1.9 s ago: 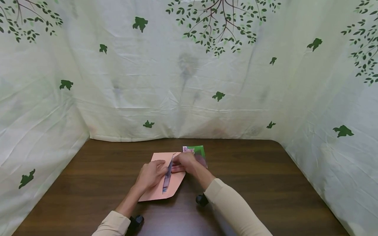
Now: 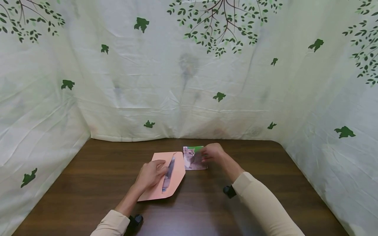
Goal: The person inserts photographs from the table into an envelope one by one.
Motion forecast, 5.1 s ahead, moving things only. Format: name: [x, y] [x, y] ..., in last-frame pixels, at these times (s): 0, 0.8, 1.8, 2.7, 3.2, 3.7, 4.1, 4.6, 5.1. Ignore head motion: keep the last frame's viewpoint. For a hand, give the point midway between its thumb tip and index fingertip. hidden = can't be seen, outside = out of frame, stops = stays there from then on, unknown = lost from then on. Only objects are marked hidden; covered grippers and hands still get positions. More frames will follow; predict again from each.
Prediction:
right hand: [196, 151] [204, 155] [201, 155] [197, 156] [197, 156] [198, 155] [200, 155] [201, 154] [204, 152]

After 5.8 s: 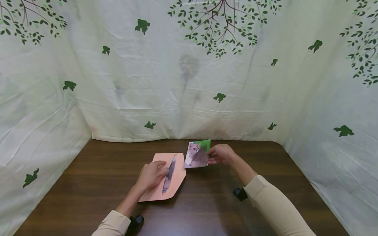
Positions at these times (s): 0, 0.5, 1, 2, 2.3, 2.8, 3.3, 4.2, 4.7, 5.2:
cat photograph with green background: [198, 154] [196, 157] [192, 160] [185, 169] [182, 170] [178, 173] [174, 174] stops
right hand: [202, 152] [201, 154] [197, 157] [189, 162] [186, 163] [181, 166] [176, 169] [170, 169] stops

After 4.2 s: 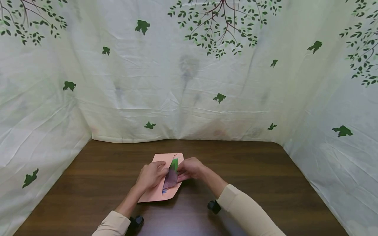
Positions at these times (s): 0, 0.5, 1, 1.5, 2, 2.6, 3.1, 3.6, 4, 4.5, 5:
right hand: [170, 170] [171, 170] [171, 170] [169, 171] [166, 171] [165, 170] [165, 171] [165, 170] [165, 170] [168, 170] [181, 166]

